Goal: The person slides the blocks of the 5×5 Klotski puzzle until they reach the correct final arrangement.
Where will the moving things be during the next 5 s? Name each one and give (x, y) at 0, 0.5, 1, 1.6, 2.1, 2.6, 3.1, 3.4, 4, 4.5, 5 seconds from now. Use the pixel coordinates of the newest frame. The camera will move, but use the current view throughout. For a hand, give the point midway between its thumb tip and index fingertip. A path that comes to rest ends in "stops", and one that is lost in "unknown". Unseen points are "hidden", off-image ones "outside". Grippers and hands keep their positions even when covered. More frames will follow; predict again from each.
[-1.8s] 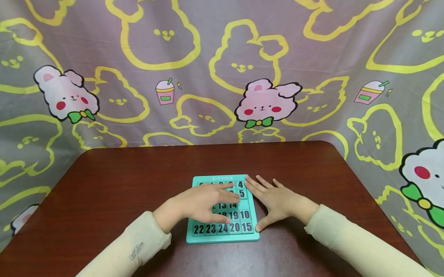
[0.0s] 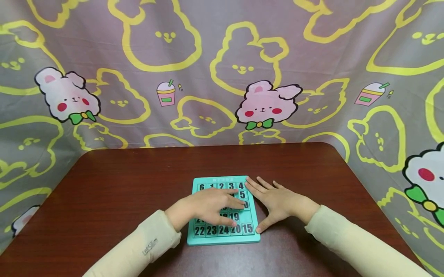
number 15 tile: (248, 229) (248, 229) (248, 228) (246, 216) stops
number 20 tile: (236, 229) (236, 229) (236, 229) (236, 229) (236, 229) (236, 229) (239, 228) (246, 228) stops
left hand: (241, 217) (242, 233) (243, 240) (241, 228) (234, 226) (228, 235) (236, 239) (241, 240) (243, 240) (217, 234) (219, 240)

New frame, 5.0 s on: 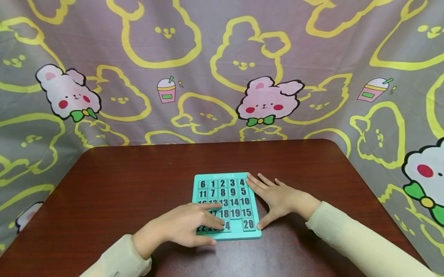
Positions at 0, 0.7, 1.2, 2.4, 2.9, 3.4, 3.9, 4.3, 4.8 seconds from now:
number 24 tile: (225, 226) (235, 226) stops
number 23 tile: (212, 229) (212, 229) (213, 227) (220, 226) (225, 226) stops
number 22 tile: (201, 229) (201, 229) (201, 229) (201, 229) (201, 229) (201, 229) (201, 227) (203, 227) (212, 227)
left hand: (220, 237) (230, 238) (222, 235) (215, 237) (220, 239) (202, 233) (196, 234) (201, 235) (208, 237)

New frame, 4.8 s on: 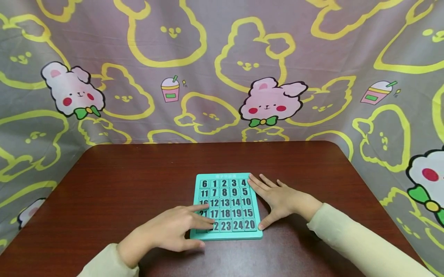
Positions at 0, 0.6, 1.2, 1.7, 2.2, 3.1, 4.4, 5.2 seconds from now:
number 21 tile: (203, 214) (203, 214) (203, 215) (203, 223) stops
number 16 tile: (204, 203) (204, 203) (204, 203) (204, 203) (204, 203) (204, 205) (203, 214) (204, 214)
left hand: (209, 236) (201, 226) (199, 228) (198, 236) (197, 234) (199, 220) (198, 222) (201, 212)

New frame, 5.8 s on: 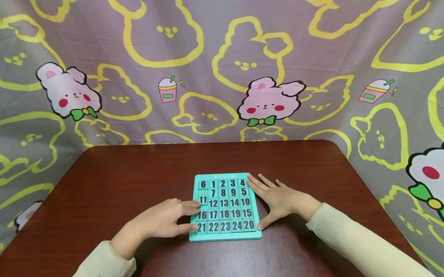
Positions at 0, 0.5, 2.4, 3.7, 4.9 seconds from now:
number 6 tile: (203, 185) (203, 185) (203, 187) (202, 195) (203, 195)
left hand: (199, 220) (199, 224) (200, 204) (200, 209) (212, 195)

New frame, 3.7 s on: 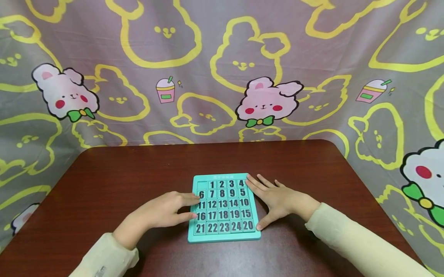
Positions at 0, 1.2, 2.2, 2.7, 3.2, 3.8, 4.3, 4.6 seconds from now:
number 1 tile: (212, 185) (208, 185) (201, 185) hidden hidden hidden hidden hidden
number 2 tile: (221, 184) (221, 184) (221, 184) (221, 184) (222, 185) (215, 185) (212, 185) hidden
left hand: (199, 210) (211, 196) (202, 195) (217, 194) (225, 196) (219, 196) (215, 196) (219, 194)

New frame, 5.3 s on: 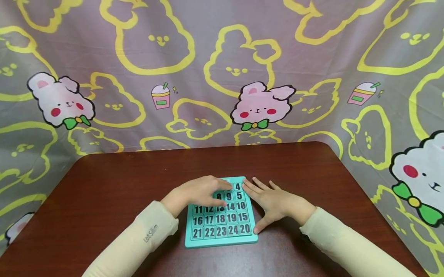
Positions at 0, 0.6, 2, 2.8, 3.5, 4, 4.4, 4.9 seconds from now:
number 3 tile: (228, 187) (220, 187) hidden (219, 189) (219, 189) hidden hidden hidden
number 4 tile: (237, 186) (237, 186) (237, 186) (231, 186) (227, 186) hidden hidden hidden
left hand: (230, 197) (224, 199) (236, 197) (230, 196) (227, 196) (235, 203) (238, 205) (237, 201)

